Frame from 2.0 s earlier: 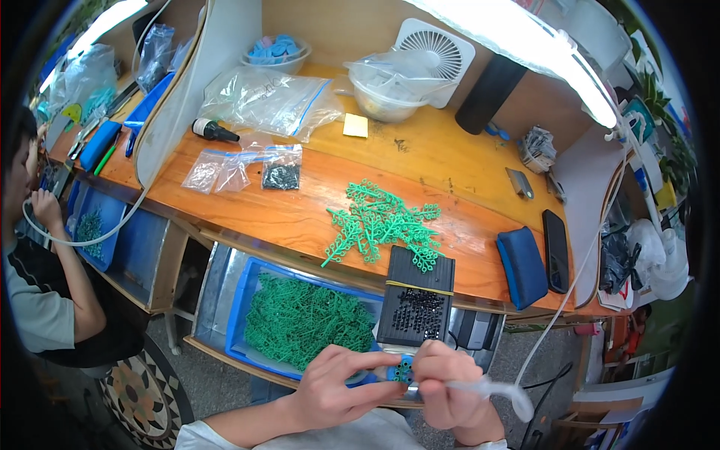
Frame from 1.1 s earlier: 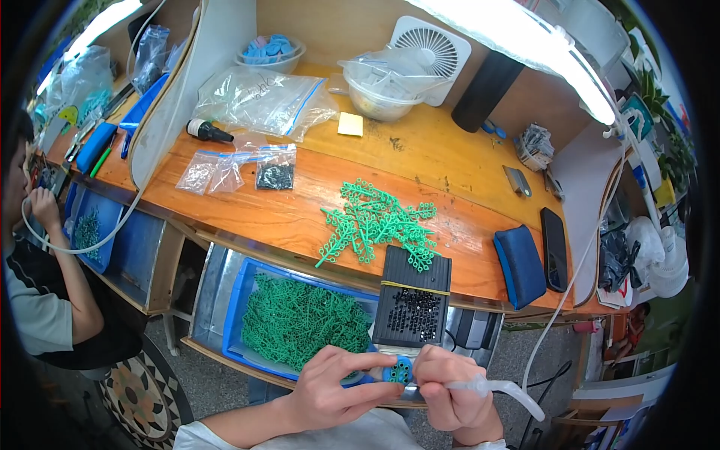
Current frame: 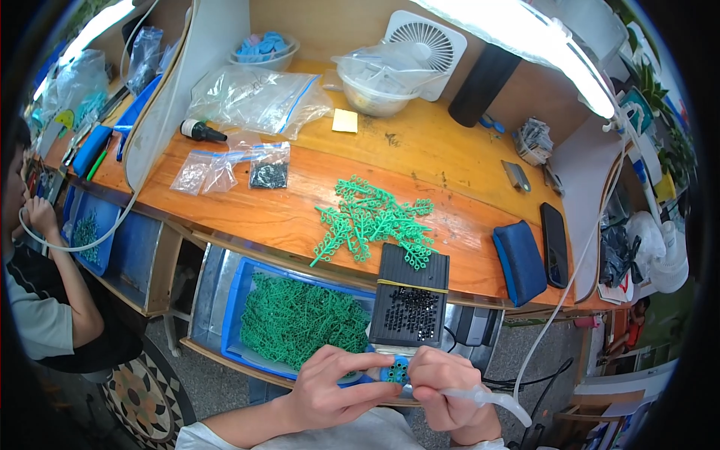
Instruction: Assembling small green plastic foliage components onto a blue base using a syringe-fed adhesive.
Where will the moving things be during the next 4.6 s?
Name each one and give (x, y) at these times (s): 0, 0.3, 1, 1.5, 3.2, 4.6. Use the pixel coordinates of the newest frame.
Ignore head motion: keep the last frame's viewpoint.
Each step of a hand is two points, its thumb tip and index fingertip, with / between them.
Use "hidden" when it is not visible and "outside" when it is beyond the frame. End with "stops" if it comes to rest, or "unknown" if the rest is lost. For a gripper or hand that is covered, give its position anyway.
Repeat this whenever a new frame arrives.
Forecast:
clear syringe tool with tube: (459, 394) (469, 345) (456, 385) (439, 400) (477, 381) (483, 386)
green plastic sprig: (396, 372) (395, 372) (395, 372) (390, 374) (364, 370) hidden
left hand: (384, 395)/(396, 386) (385, 396)/(396, 391) (384, 392)/(394, 387) (377, 392)/(392, 387) (360, 384)/(370, 383) (297, 275)/(288, 280)
right hand: (413, 392)/(411, 383) (425, 340)/(430, 339) (413, 391)/(409, 379) (385, 386)/(392, 381) (460, 381)/(439, 372) (478, 387)/(454, 377)

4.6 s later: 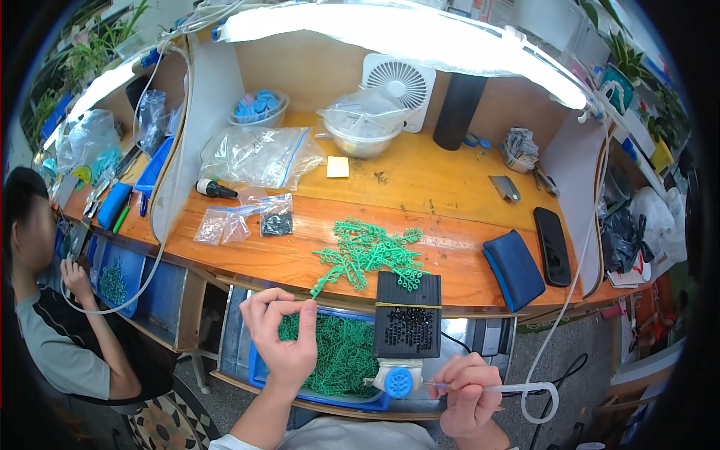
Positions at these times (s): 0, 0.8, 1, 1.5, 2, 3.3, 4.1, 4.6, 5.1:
clear syringe tool with tube: (481, 388) (484, 390) (484, 389) (481, 389) (476, 384) (463, 349) (454, 390) (474, 362) (469, 356)
green plastic sprig: (324, 281) (341, 324) (390, 384) (398, 386) (400, 384) hidden (399, 384) stops
left hand: (309, 306)/(301, 310) (335, 336)/(325, 342) (376, 395)/(367, 401) (393, 405)/(392, 400) (399, 406)/(404, 399) unknown
right hand: (474, 389)/(455, 382) (477, 391)/(457, 382) (481, 391)/(461, 382) (477, 394)/(455, 383) (470, 385)/(444, 376) (425, 346)/(426, 346) (409, 388)/(409, 379) (435, 352)/(434, 352) (431, 352)/(432, 352)

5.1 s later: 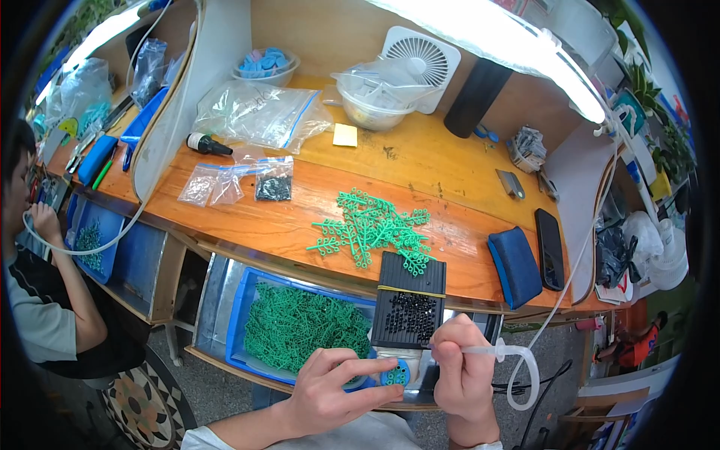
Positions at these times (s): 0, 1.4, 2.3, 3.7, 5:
clear syringe tool with tube: (470, 350) (472, 351) (464, 381) (459, 345) (440, 390)
right hand: (431, 343)/(432, 343) (436, 341)/(435, 342) (419, 379)/(414, 378) (419, 338)/(421, 338) (391, 384)/(397, 371)

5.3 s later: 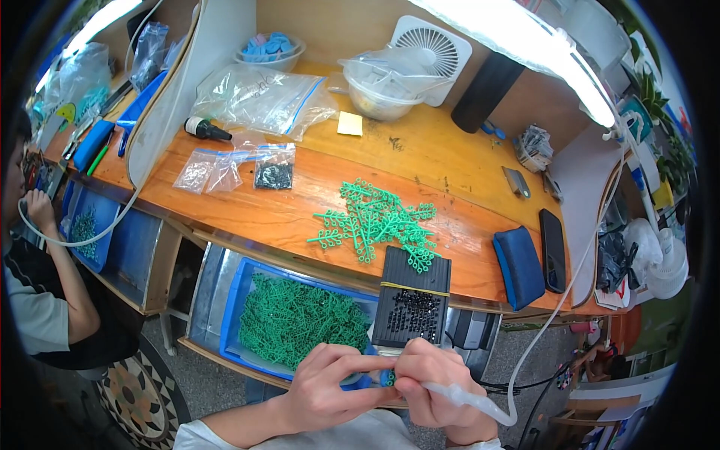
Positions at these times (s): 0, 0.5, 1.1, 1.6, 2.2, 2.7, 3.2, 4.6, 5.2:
clear syringe tool with tube: (438, 389) (462, 345) (463, 383) (436, 402) (486, 335) (474, 372) (438, 400) (474, 393) (478, 391)
right hand: (391, 376)/(397, 369) (421, 338)/(425, 337) (425, 387)/(415, 380) (385, 390)/(394, 382) (455, 328)/(452, 335) (440, 373)/(430, 366) (391, 390)/(395, 386) (447, 391)/(433, 376) (465, 388)/(445, 374)

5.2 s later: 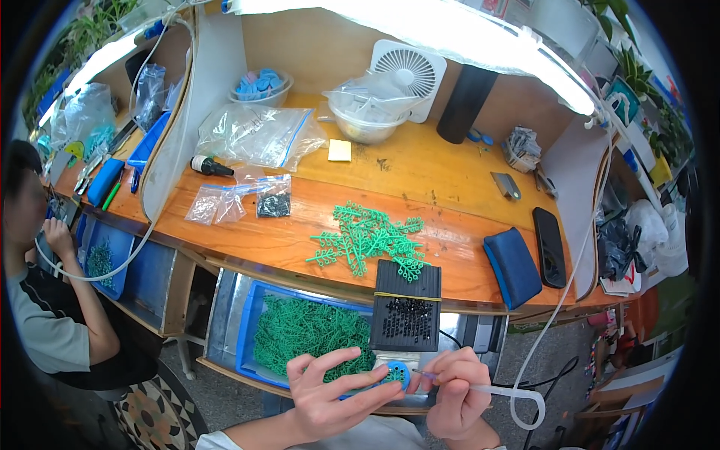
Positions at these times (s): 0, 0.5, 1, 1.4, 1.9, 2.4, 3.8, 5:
clear syringe tool with tube: (472, 388) (475, 389) (486, 383) (478, 387) (469, 393) (482, 390) (476, 398) (441, 368)
green plastic sprig: (323, 258) (323, 258) (323, 258) (323, 258) (323, 258) (323, 258) (393, 377) (395, 378)
left hand: (391, 395)/(397, 383) (387, 396)/(392, 386) (335, 357)/(334, 349) (373, 362)/(366, 364) (372, 357)/(361, 367) (344, 339)/(338, 347) (379, 401)/(386, 395) (386, 397)/(393, 392)
right hand: (457, 385)/(440, 374) (461, 387)/(444, 375) (483, 382)/(458, 372) (461, 383)/(448, 368) (444, 388)/(442, 369) (473, 388)/(457, 372) (472, 402)/(451, 382) (400, 370)/(399, 365)

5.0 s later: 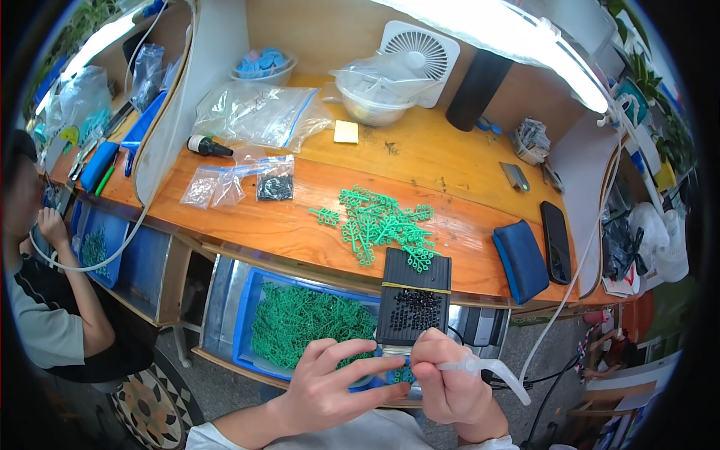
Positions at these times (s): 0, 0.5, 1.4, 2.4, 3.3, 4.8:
clear syringe tool with tube: (452, 366) (469, 345) (460, 379) (473, 372) (474, 342) (486, 342)
right hand: (410, 367)/(408, 361) (421, 340)/(426, 336) (420, 377)/(416, 369) (449, 376)/(433, 371) (440, 334)/(438, 336) (450, 333)/(448, 336)

